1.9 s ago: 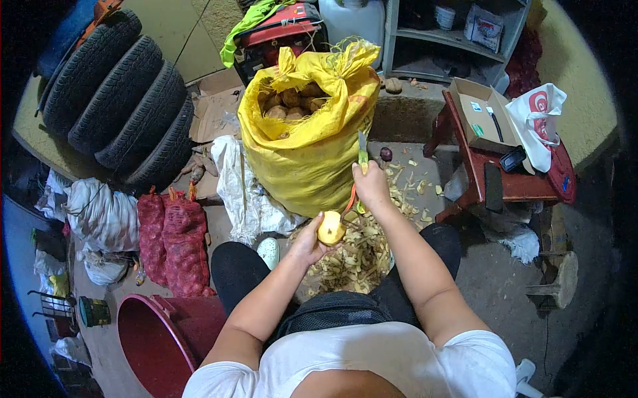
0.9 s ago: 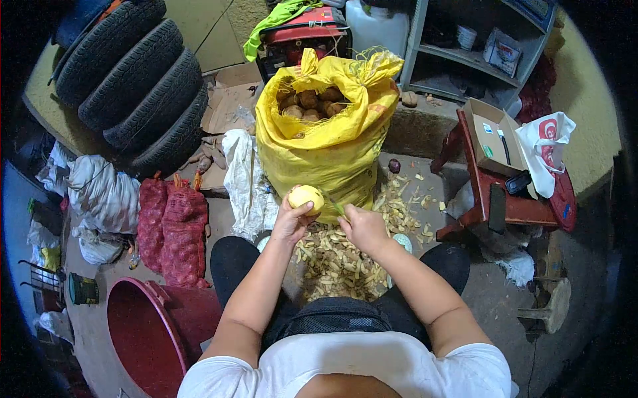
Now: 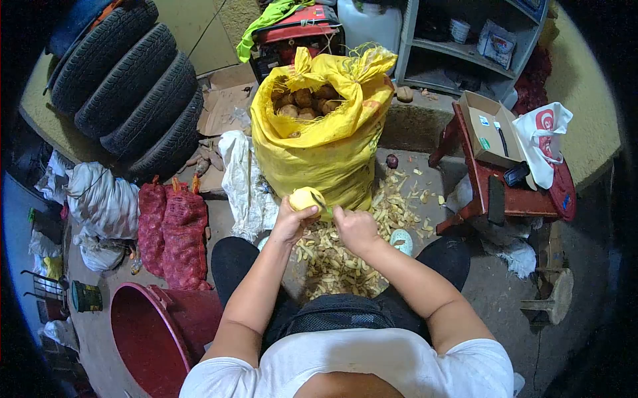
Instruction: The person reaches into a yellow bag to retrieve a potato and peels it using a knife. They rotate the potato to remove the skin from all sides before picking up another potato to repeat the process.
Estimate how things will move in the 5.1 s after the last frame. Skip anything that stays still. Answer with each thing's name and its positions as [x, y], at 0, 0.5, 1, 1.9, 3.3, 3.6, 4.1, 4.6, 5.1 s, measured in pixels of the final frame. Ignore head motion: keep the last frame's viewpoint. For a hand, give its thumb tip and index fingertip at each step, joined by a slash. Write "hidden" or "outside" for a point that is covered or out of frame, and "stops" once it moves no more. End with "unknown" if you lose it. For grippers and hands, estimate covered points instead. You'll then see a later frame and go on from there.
peeled yellow potato: [306, 201] [308, 202] [304, 200] [307, 201] [283, 225] [291, 222] [262, 229] hidden hidden
green-handled knife: [326, 208] [327, 207] [354, 195] [338, 202] [307, 229] [311, 226] [345, 208] [361, 197] [364, 193]
left hand: [317, 206]/[306, 191] [321, 210]/[310, 192] [309, 211]/[300, 188] [295, 190]/[304, 190] [295, 237]/[273, 217] [303, 234]/[281, 214] [275, 244]/[258, 213] [132, 256]/[109, 246] [308, 121]/[299, 114]
right hand: [343, 221]/[340, 214] [345, 219]/[344, 214] [358, 206]/[364, 202] [344, 212]/[344, 198] [319, 237]/[316, 223] [325, 232]/[322, 220] [351, 222]/[356, 215] [363, 212]/[371, 209] [368, 204]/[376, 200]

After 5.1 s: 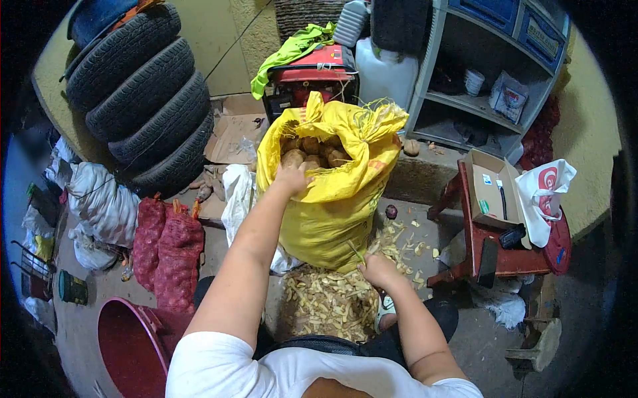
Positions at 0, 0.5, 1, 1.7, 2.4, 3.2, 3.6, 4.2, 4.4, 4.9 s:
large oblong potato: hidden hidden hidden hidden [275, 192] [337, 290] [337, 297] [339, 298] [340, 300] [348, 324]
green-handled knife: [358, 255] [348, 258] [350, 258] [352, 250] [355, 242] [391, 227] [386, 231] [381, 236] stops
orange vegetable peeler: hidden hidden hidden hidden [356, 280] [362, 261] [359, 276] [356, 284] [356, 279] [363, 267]
left hand: [312, 175]/[304, 166] [308, 198]/[298, 198] [303, 180]/[302, 176] [332, 185]/[329, 174] [271, 190]/[274, 180] [336, 285]/[336, 272] [347, 307]/[341, 282] [351, 314]/[342, 288] [352, 316]/[343, 288] [343, 347]/[351, 309]
right hand: [360, 266]/[368, 262] [352, 269]/[359, 265] [353, 269]/[360, 267] [350, 275]/[356, 272] [350, 254]/[354, 256] [381, 232]/[376, 233] [370, 245]/[375, 248] [368, 251]/[373, 253] [368, 248]/[373, 251] [368, 246]/[374, 246]

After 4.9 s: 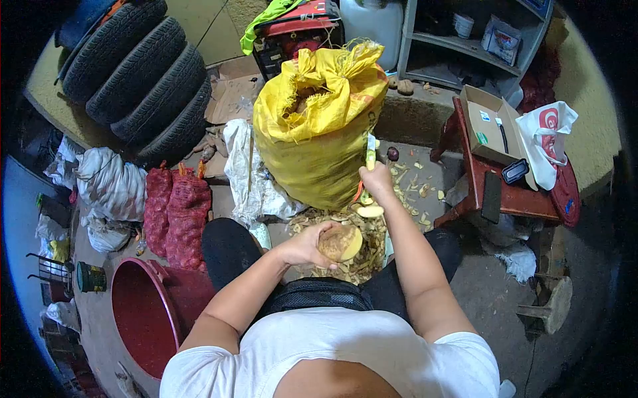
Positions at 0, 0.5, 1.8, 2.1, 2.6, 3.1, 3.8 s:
large oblong potato: [340, 242] [305, 209] [406, 204] [479, 239] [481, 267] [474, 267] [432, 220]
green-handled knife: [371, 156] [319, 192] hidden hidden hidden hidden hidden
orange vegetable peeler: [358, 192] [361, 228] [424, 259] [471, 300] [469, 323] [467, 321] [448, 287]
left hand: [335, 266]/[343, 227] [311, 229]/[300, 196] [324, 270]/[331, 264] [323, 277]/[327, 275] [312, 285]/[314, 278] [297, 287]/[300, 283] [235, 314]/[232, 309]
right hand: [361, 169]/[367, 172] [323, 202]/[325, 213] [426, 213]/[400, 210] [493, 254]/[470, 244] [494, 282]/[475, 272] [489, 280]/[470, 273] [458, 230]/[425, 223]

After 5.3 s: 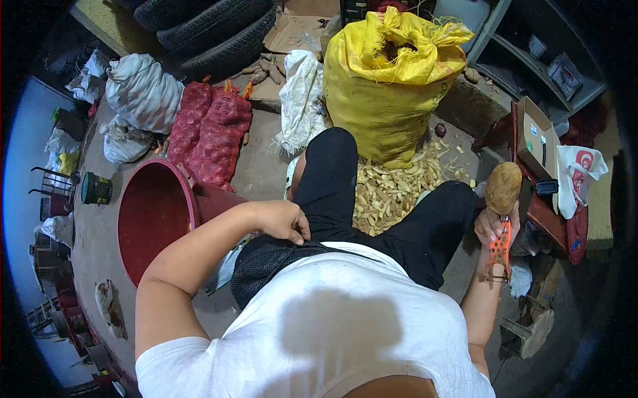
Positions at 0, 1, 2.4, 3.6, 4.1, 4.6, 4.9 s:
large oblong potato: [503, 187] [410, 154] [400, 159] [393, 168] [398, 174] [387, 161] [392, 154]
green-handled knife: hidden [436, 154] [434, 101] [441, 101] [444, 105] [452, 110] [441, 104]
orange vegetable peeler: [499, 247] [448, 213] [412, 142] [417, 138] [418, 143] [429, 134] [418, 138]
left hand: [299, 244]/[306, 238] [327, 214]/[331, 186] [394, 135]/[402, 142] [389, 146]/[399, 155] [397, 154]/[401, 159] [381, 143]/[393, 155] [386, 138]/[397, 144]
right hand: [516, 201]/[494, 187] [440, 160]/[422, 169] [425, 109]/[430, 116] [432, 107]/[431, 115] [435, 111]/[437, 119] [445, 113]/[446, 120] [432, 109]/[433, 116]

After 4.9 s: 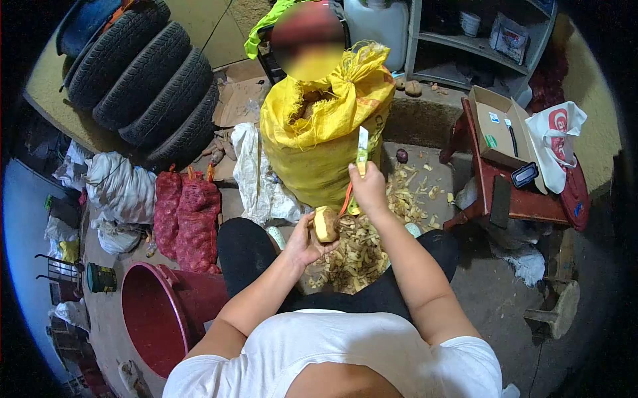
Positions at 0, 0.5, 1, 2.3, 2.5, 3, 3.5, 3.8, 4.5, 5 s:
large oblong potato: [326, 225] [340, 230] [339, 238] [325, 231] [334, 232] [338, 231] [338, 240] [328, 234] [338, 235] [327, 232]
green-handled knife: [362, 154] [358, 158] [360, 162] [359, 161] [351, 163] [358, 162] [365, 164] [368, 154] [354, 165] [370, 155]
orange vegetable peeler: [346, 201] [340, 213] [346, 206] [341, 206] [334, 218] [340, 213] [353, 202] [357, 192] [340, 218] [353, 194]
left hand: [314, 212]/[330, 212] [325, 210]/[345, 216] [333, 216]/[346, 223] [314, 217]/[331, 217] [322, 216]/[339, 216] [330, 215]/[344, 217] [329, 225]/[345, 228] [318, 223]/[335, 223] [323, 217]/[344, 222] [315, 217]/[332, 218]
right hand: [353, 166]/[359, 171] [347, 173]/[356, 176] [352, 172]/[359, 178] [349, 170]/[355, 177] [342, 176]/[351, 181] [350, 174]/[359, 178] [358, 172]/[366, 178] [357, 163]/[361, 171] [345, 177]/[354, 183] [361, 164]/[367, 170]

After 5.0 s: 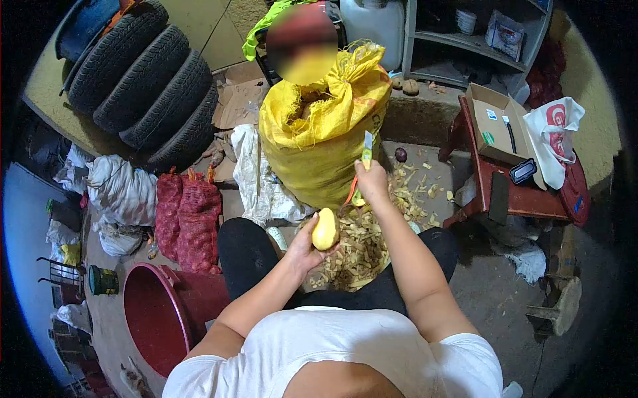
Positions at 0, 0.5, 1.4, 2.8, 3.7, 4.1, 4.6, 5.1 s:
large oblong potato: [325, 230] [334, 233] [327, 234] [322, 231] [337, 237] [324, 231] [332, 230] [332, 224]
green-handled knife: [367, 153] [348, 163] [338, 168] [376, 157] [356, 164] [386, 156] [372, 152] [359, 158]
orange vegetable peeler: [351, 192] [335, 217] [344, 209] [361, 185] [340, 214] [366, 187] [351, 193] [339, 208]
left hand: [314, 215]/[331, 216] [321, 216]/[337, 218] [316, 220]/[331, 223] [309, 211]/[332, 219] [328, 218]/[346, 226] [309, 214]/[333, 216] [321, 216]/[340, 219] [319, 210]/[336, 210]
right hand: [358, 162]/[364, 168] [339, 176]/[352, 180] [333, 178]/[336, 186] [367, 161]/[368, 171] [349, 174]/[359, 180] [376, 161]/[379, 168] [361, 161]/[365, 168] [348, 170]/[355, 176]

